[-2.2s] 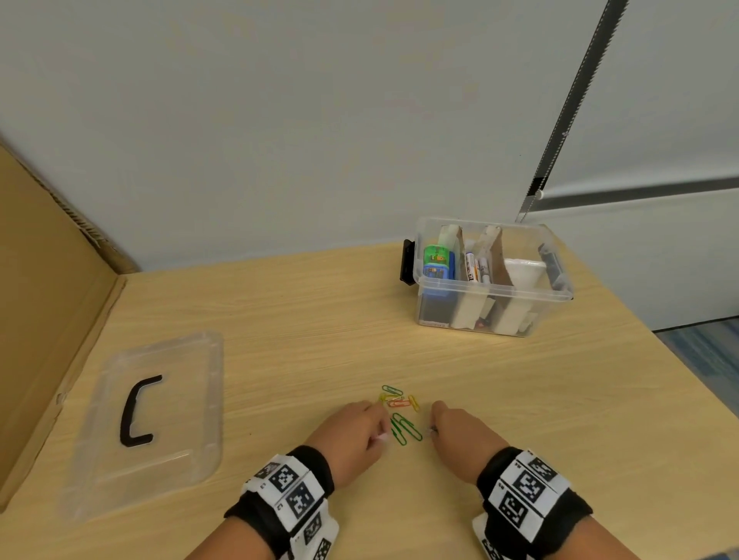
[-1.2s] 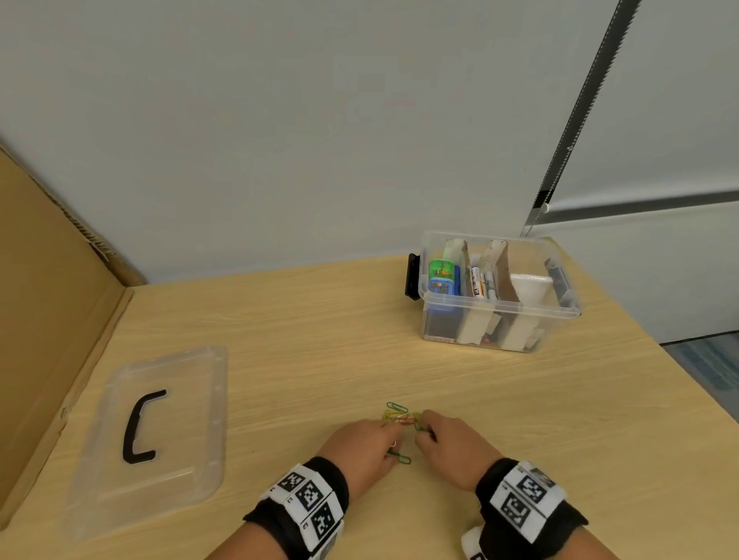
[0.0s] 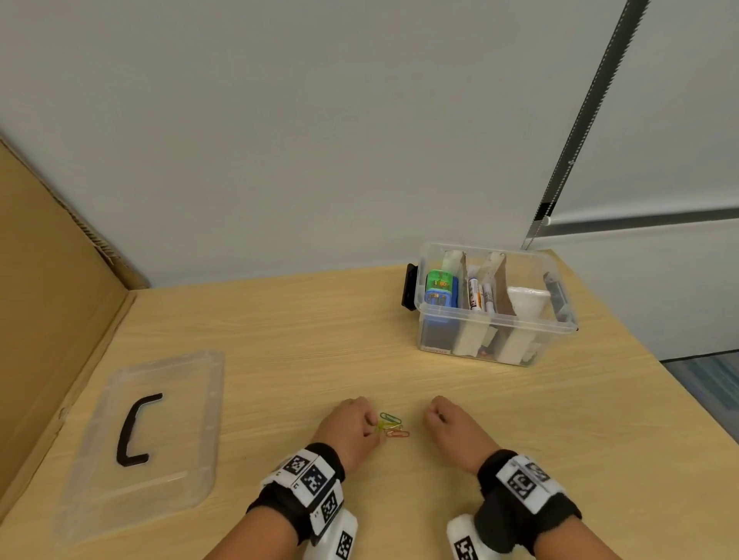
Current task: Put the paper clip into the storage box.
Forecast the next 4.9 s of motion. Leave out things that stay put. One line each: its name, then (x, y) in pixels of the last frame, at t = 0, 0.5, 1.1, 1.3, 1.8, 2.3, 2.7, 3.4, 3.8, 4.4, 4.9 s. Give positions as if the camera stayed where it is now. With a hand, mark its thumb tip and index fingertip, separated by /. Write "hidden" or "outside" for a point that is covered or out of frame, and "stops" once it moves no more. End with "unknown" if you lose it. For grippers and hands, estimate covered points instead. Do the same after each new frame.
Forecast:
bunch of colored paper clips: (390, 426) (388, 424) (393, 421) (393, 423) (392, 431) (351, 403) (357, 377) (408, 377) (508, 325) hidden hidden
bunch of dark green paper clips: hidden hidden (423, 428) (462, 427) hidden hidden hidden hidden hidden hidden hidden
left hand: (380, 431)/(377, 422) (375, 420)/(373, 417) (364, 390)/(364, 400) (402, 426)/(393, 407) (392, 428)/(383, 417) (360, 403)/(361, 406) (367, 378)/(367, 383) (420, 377)/(422, 382) (515, 325)/(517, 324) (543, 309)/(528, 310) (497, 307)/(512, 282)
right hand: (426, 412)/(429, 424) (397, 426)/(397, 423) (406, 426)/(413, 432) (438, 396)/(438, 408) (424, 410)/(419, 427) (446, 397)/(437, 415) (548, 233)/(550, 266) (530, 282)/(522, 303) (569, 305)/(559, 276) stops

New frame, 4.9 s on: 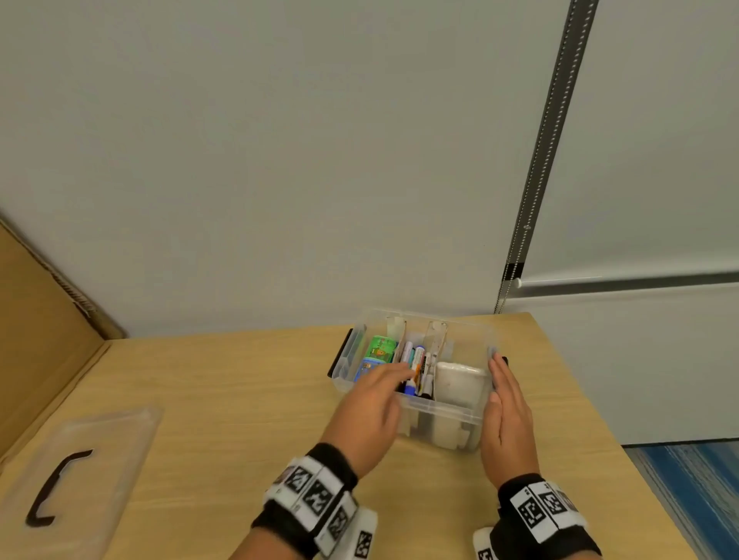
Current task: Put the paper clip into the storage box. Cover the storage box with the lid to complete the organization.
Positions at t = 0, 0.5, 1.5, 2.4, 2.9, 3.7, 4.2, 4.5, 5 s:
clear plastic lid with black handle: (72, 485) (66, 491) (169, 447) (423, 350) (406, 366) (391, 362) stops
left hand: (400, 392)/(421, 364) (140, 445)/(123, 413) (83, 405)/(93, 391) (352, 335)/(343, 301) (347, 352)/(340, 335) (354, 357)/(304, 334) (351, 356)/(315, 338) (345, 351)/(324, 334) (347, 347)/(312, 327)
right hand: (496, 396)/(493, 357) (337, 405)/(340, 368) (167, 415)/(205, 377) (492, 339)/(495, 336) (469, 344)/(469, 334) (414, 337)/(453, 323) (415, 337)/(455, 322) (411, 335)/(455, 321) (401, 335)/(450, 305)

